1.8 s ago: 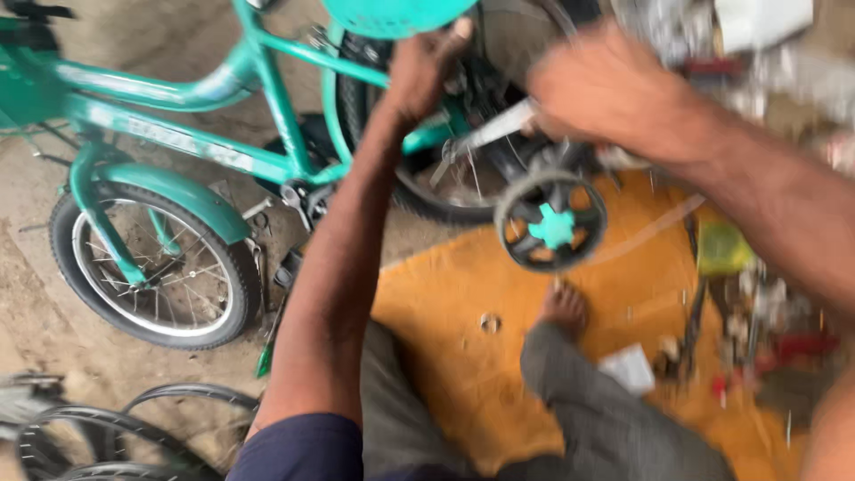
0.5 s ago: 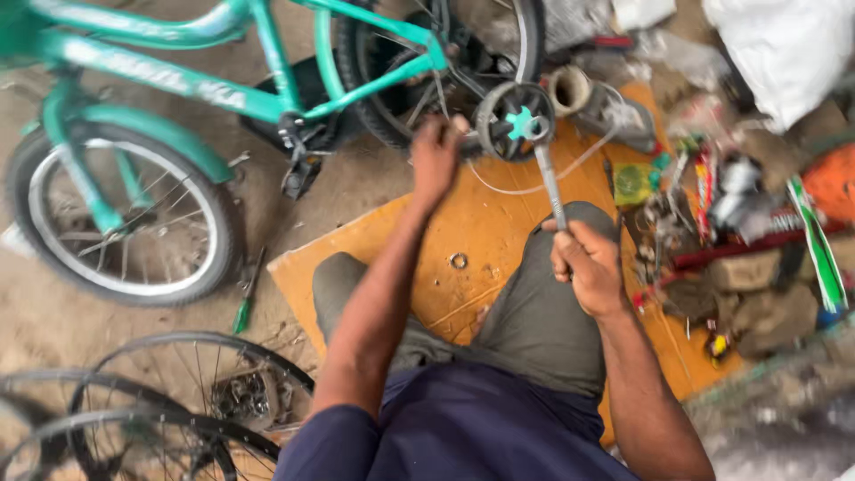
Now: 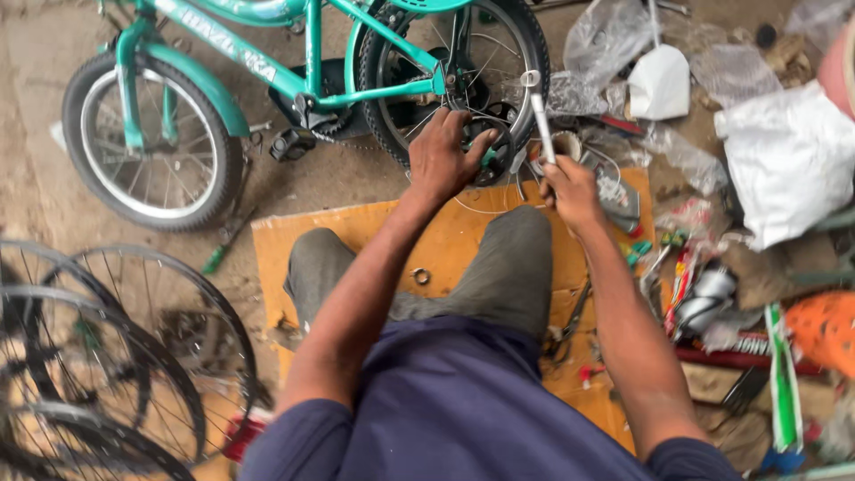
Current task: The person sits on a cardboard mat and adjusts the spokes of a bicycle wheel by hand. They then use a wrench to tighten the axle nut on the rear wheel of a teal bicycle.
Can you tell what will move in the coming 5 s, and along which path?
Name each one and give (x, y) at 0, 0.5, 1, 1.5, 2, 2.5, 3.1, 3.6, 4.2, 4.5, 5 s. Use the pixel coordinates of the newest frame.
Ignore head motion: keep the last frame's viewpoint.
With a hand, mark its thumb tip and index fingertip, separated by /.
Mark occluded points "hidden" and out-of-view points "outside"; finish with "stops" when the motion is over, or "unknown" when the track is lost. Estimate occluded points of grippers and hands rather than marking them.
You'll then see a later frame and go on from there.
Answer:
silver combination wrench: (542, 126) (479, 82) (479, 100) (468, 209) (462, 214) (470, 217) (453, 236) (416, 233) hidden hidden hidden
long screwdriver with dark green handle: (655, 27) (655, 27) hidden hidden hidden hidden hidden hidden (574, 32) (616, 110) (535, 120)
left hand: (493, 133)/(469, 117) (472, 145)/(449, 125) (473, 150)/(451, 156) (481, 142)/(469, 151) (474, 216)/(456, 202) (494, 225)/(474, 218) (457, 227)/(449, 227) (432, 163)/(427, 167) (456, 117)/(463, 136) (474, 110)/(479, 122) (477, 115)/(477, 128)
right hand: (546, 167)/(537, 167) (503, 113)/(492, 115) (509, 124)/(504, 125) (475, 214)/(472, 218) (471, 212)/(466, 208) (450, 252)/(450, 243) (560, 150)/(563, 146) (532, 34)/(534, 20) (565, 54)/(576, 30) (589, 137)/(597, 122) (583, 149)/(601, 152)

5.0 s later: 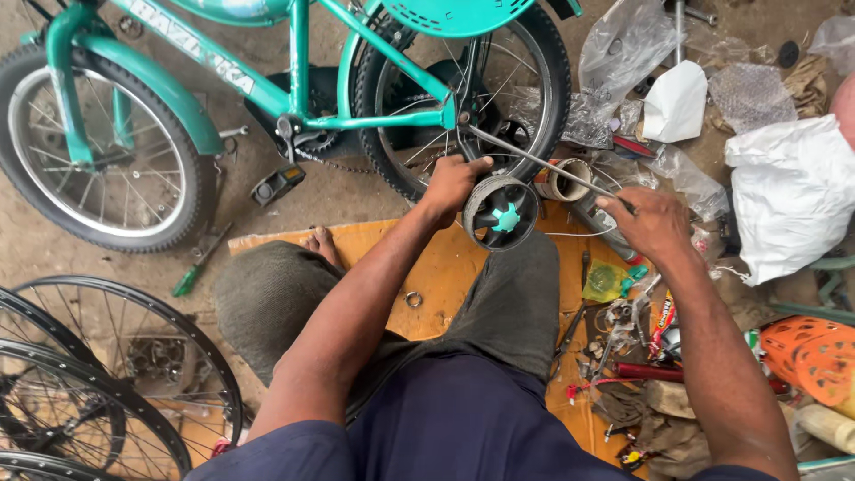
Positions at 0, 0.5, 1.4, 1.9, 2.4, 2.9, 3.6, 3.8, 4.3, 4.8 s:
long screwdriver with dark green handle: (550, 166) (539, 158) (553, 134) (564, 141) (553, 127) (505, 131) (483, 159) (485, 159) (488, 175) (501, 169)
teal children's bicycle with training wheel: (299, 94) (299, 94) (299, 94) (299, 94) (299, 94) (288, 107) (277, 119) (284, 115) (287, 121) (285, 124)
left hand: (489, 159)/(487, 170) (483, 158)/(479, 168) (484, 158)/(479, 158) (488, 161)/(484, 161) (475, 165)/(473, 163) (463, 185)/(460, 183) (445, 185)/(436, 182) (450, 189)/(443, 193) (449, 199)/(445, 203) (451, 199)/(446, 211)
right hand: (601, 203)/(618, 204) (585, 188)/(595, 197) (613, 167)/(631, 174) (613, 173)/(632, 183) (601, 146)/(626, 160) (547, 152)/(568, 162) (519, 180)/(542, 185) (519, 191)/(538, 193) (522, 208)/(535, 211) (561, 200)/(570, 209)

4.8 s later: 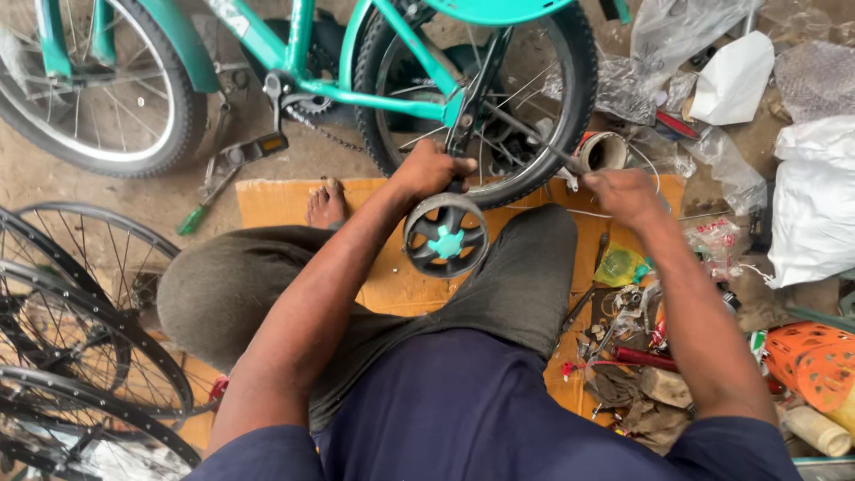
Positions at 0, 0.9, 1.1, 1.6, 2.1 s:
long screwdriver with dark green handle: (529, 134) (542, 146) (527, 137) (512, 150) (511, 163)
teal children's bicycle with training wheel: (298, 56) (301, 62) (264, 63) (267, 64) (271, 64)
left hand: (472, 163)/(465, 175) (475, 167)/(470, 172) (452, 185)/(465, 178) (447, 164)/(438, 166) (448, 166)/(433, 165)
right hand: (589, 176)/(598, 186) (593, 198)/(610, 205) (589, 191)/(612, 197) (555, 191)/(571, 202) (563, 223)/(576, 235)

